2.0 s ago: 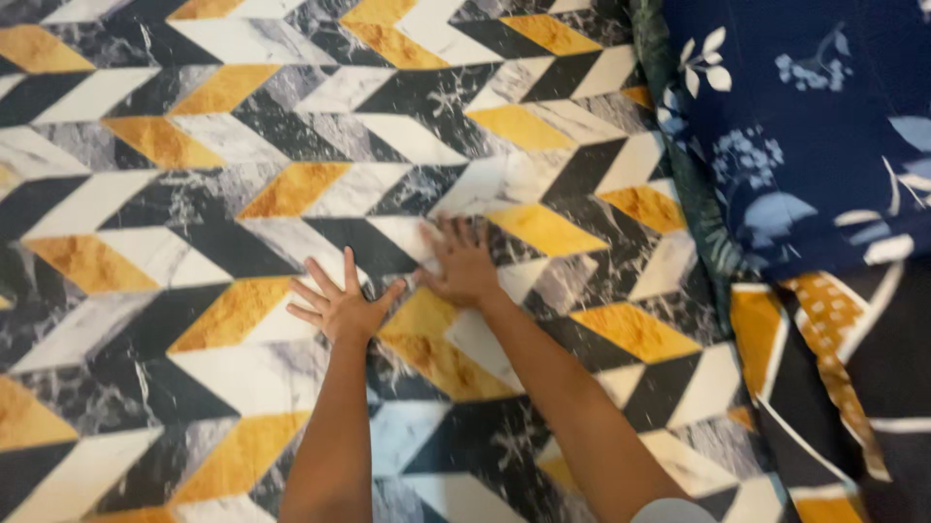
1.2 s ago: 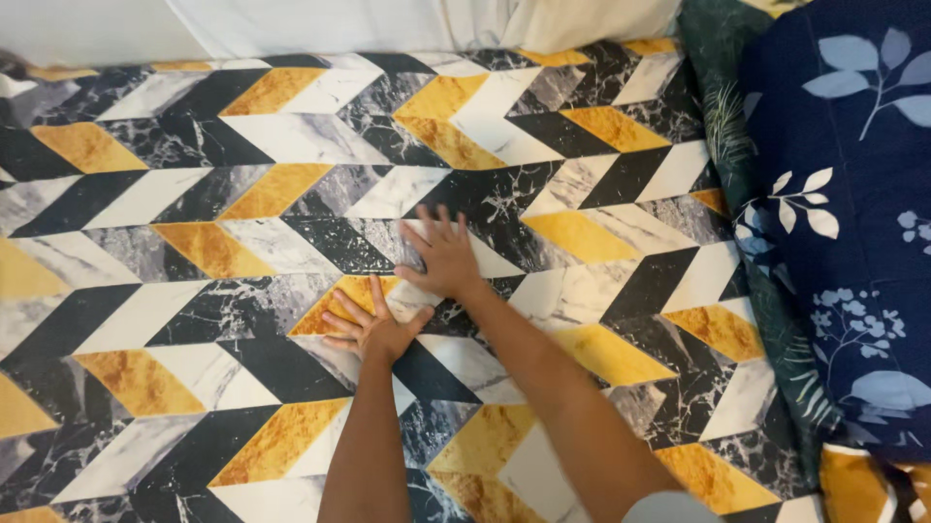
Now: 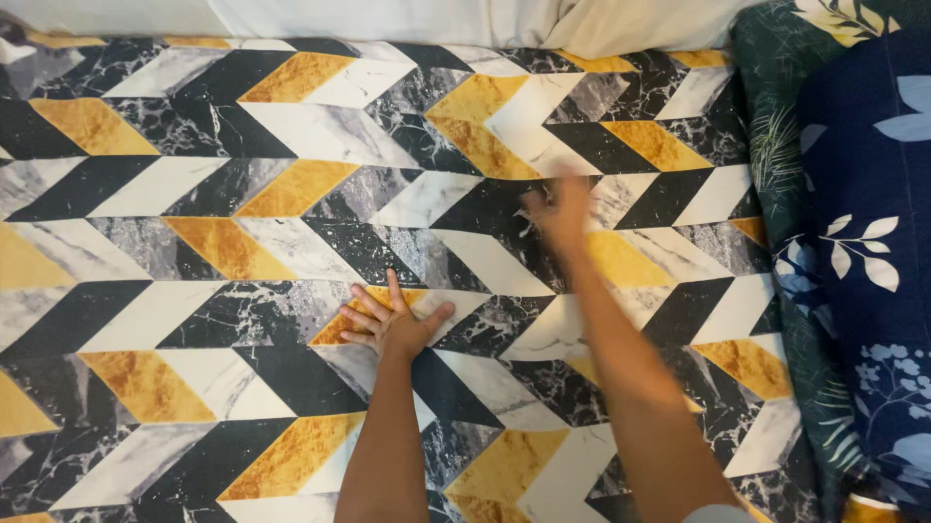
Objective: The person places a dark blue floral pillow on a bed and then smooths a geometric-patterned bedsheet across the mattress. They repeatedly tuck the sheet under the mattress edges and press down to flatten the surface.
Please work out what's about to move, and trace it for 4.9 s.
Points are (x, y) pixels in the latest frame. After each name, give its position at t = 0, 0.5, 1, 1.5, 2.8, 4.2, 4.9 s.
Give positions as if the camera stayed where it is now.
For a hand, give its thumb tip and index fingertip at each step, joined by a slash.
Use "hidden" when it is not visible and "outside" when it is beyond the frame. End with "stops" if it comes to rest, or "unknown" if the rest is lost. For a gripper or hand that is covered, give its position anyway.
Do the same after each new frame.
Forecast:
geometric-patterned bedsheet: (400, 276) (403, 274) (401, 274) (364, 267) (317, 312) (181, 429) (131, 442)
left hand: (456, 310)/(391, 272) (456, 311)/(391, 272) (458, 308)/(392, 268) (452, 306)/(390, 264) (186, 283)/(166, 269) outside outside
right hand: (518, 205)/(539, 177) (523, 202)/(527, 202) (541, 204)/(580, 172) (423, 266)/(417, 234) (453, 250)/(481, 215) (418, 228)/(445, 195) outside

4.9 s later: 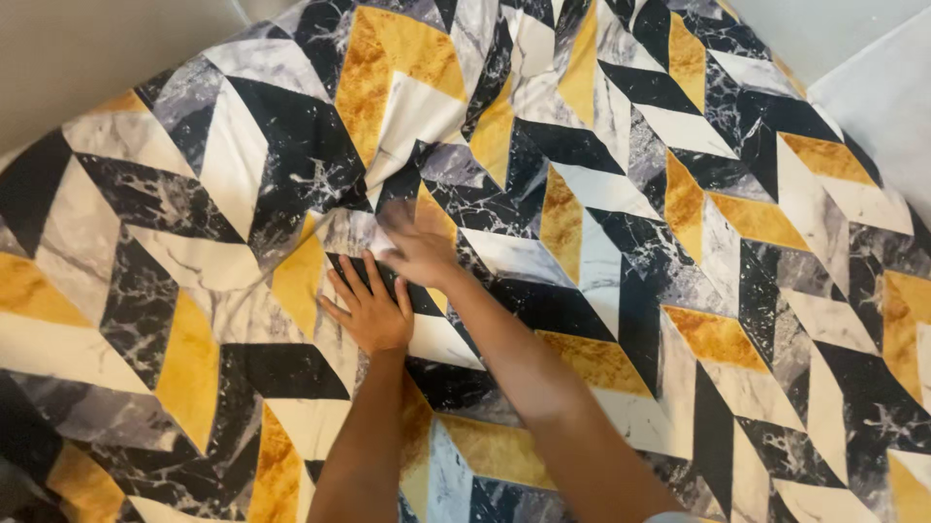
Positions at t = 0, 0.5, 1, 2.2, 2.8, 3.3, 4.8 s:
geometric-patterned bedsheet: (509, 269) (478, 245) (481, 246) (595, 338) (641, 409) (656, 456) outside
left hand: (400, 281)/(366, 257) (395, 279)/(361, 251) (401, 273)/(376, 242) (422, 257)/(398, 227) (583, 456)/(589, 415) (599, 462)/(608, 429) outside
right hand: (393, 252)/(396, 221) (492, 152)/(522, 123) (525, 135)/(551, 107) (676, 399)/(724, 394) (604, 436)/(634, 412) outside outside

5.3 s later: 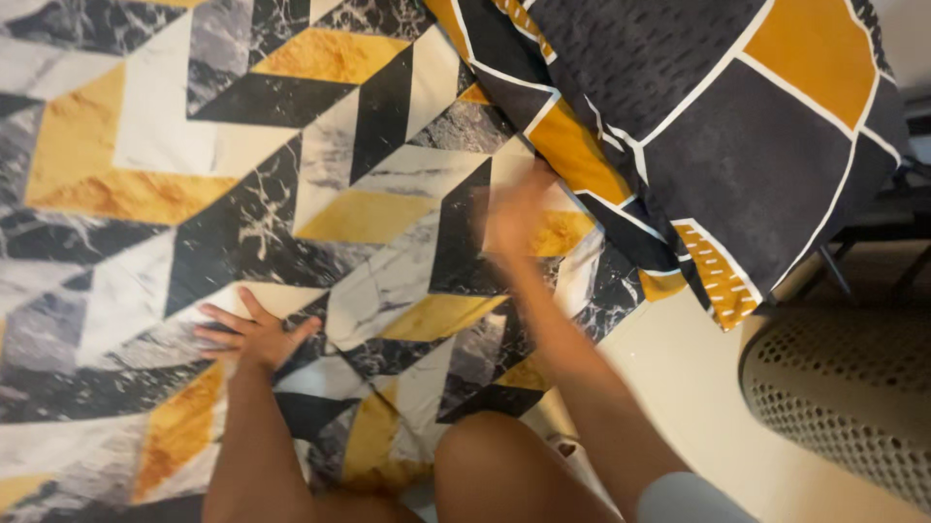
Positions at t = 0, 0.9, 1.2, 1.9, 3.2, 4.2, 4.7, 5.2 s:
geometric-patterned bedsheet: (276, 218) (273, 329) (288, 387) (349, 450) (354, 443) (325, 449) (194, 400) (82, 467)
left hand: (318, 319)/(240, 285) (386, 347)/(342, 322) (447, 435)/(401, 419) (440, 470)/(435, 469) (458, 457)/(454, 459) outside outside outside
right hand: (421, 206)/(453, 178) (425, 301)/(430, 270) (471, 287)/(482, 240) (467, 386)/(464, 386) (525, 391)/(520, 382) (510, 411)/(485, 402) outside outside

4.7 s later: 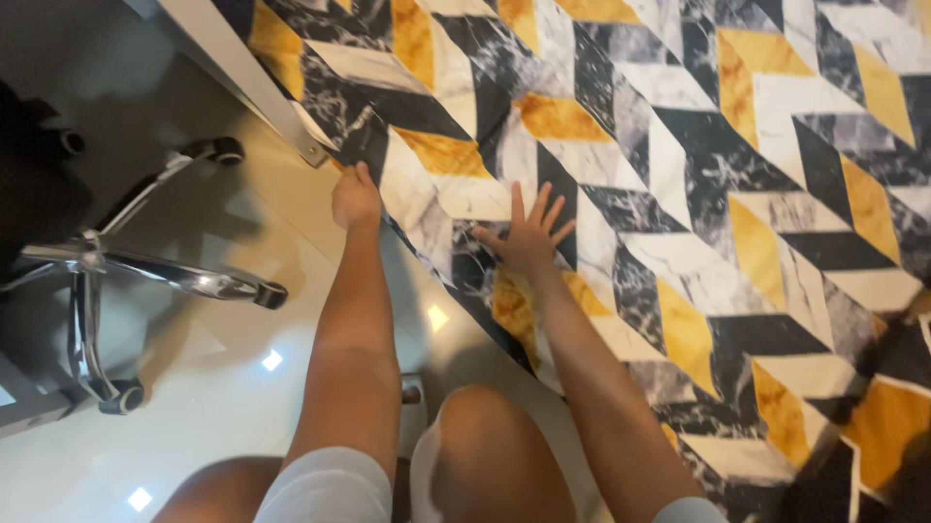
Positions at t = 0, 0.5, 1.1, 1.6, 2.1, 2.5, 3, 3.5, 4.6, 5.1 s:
geometric-patterned bedsheet: (626, 189) (629, 120) (621, 82) (635, 88) (633, 69) (629, 51) outside outside outside outside
left hand: (368, 163)/(357, 174) (355, 132)/(346, 150) (345, 119)/(332, 142) (335, 117)/(328, 114) (358, 82)/(348, 82) (359, 83)/(356, 85) (351, 42)/(332, 44) (333, 31)/(318, 34) outside/(256, 7) outside
right hand: (478, 234)/(522, 184) (477, 212)/(535, 158) (477, 214)/(546, 164) (479, 191)/(556, 161) (490, 183)/(572, 164) (494, 185)/(578, 165) (423, 114)/(466, 45) (415, 90)/(456, 19) (414, 85)/(464, 16) (416, 84)/(467, 15)

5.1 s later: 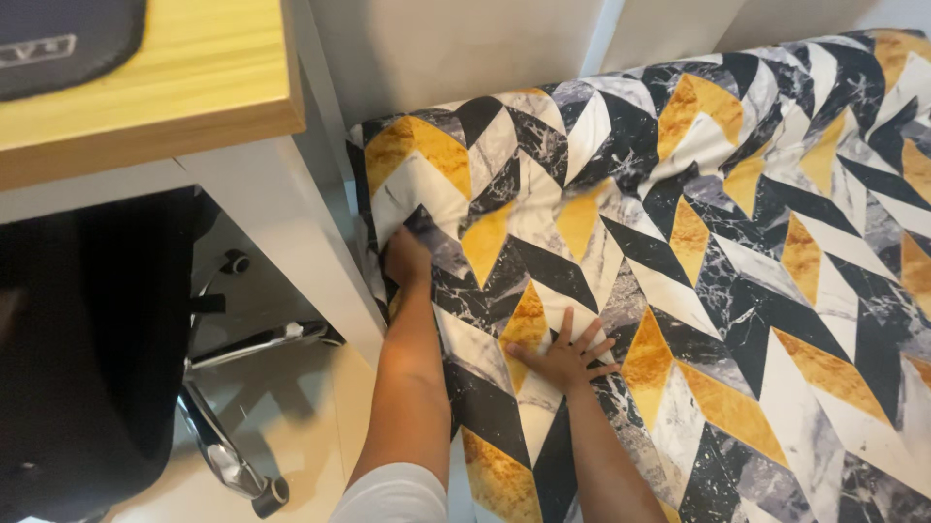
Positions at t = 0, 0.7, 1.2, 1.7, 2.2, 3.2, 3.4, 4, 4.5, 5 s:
geometric-patterned bedsheet: (662, 283) (684, 305) (688, 323) (690, 350) (695, 375) (715, 456) (739, 477) outside outside outside
left hand: (411, 235)/(405, 232) (560, 300)/(561, 271) (541, 311)/(542, 272) (525, 324)/(517, 294) (505, 341)/(476, 307) (488, 409)/(467, 369) (487, 418)/(463, 387) (459, 485)/(459, 497) outside outside
right hand: (509, 349)/(574, 310) (511, 350)/(573, 311) (513, 351)/(568, 318) (518, 360)/(578, 324) (594, 351)/(597, 332) (631, 490)/(666, 470) (627, 517)/(692, 508) outside/(607, 510) outside/(601, 511) outside

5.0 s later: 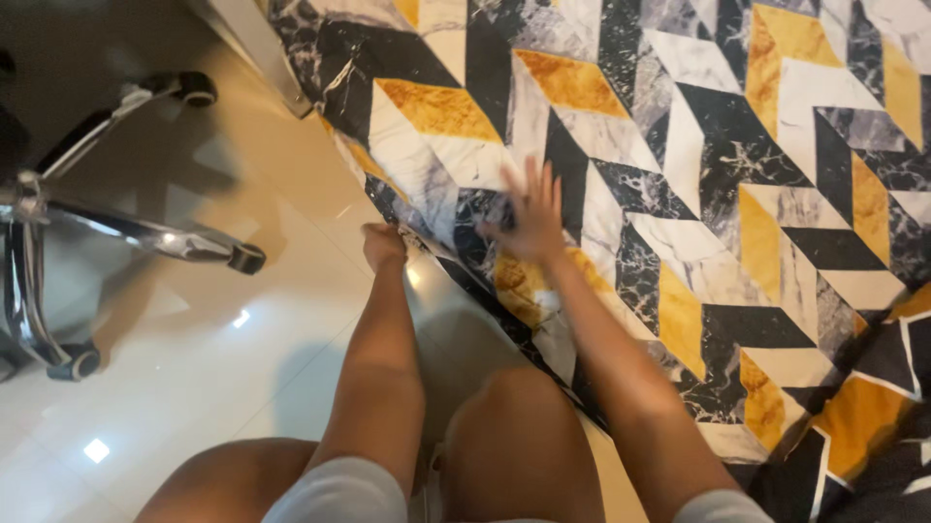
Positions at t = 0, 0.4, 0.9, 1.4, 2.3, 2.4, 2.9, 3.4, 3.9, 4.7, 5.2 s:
geometric-patterned bedsheet: (640, 174) (617, 203) (547, 244) (517, 276) (531, 345) (548, 364) (563, 356) (560, 341) (572, 324) (584, 223) (606, 190)
left hand: (390, 219)/(383, 230) (436, 235)/(437, 249) (393, 286)/(396, 295) (409, 350)/(403, 351) (486, 481)/(476, 453) (499, 495)/(506, 466) (499, 497)/(503, 486) (538, 431)/(565, 394) (508, 467)/(542, 450) (504, 330)/(514, 242) (493, 326)/(502, 239)
right hand: (478, 218)/(506, 161) (520, 312)/(524, 296) (492, 410)/(517, 378) (462, 488)/(466, 481) outside outside outside outside outside (668, 419)/(690, 415) (485, 374)/(487, 361)

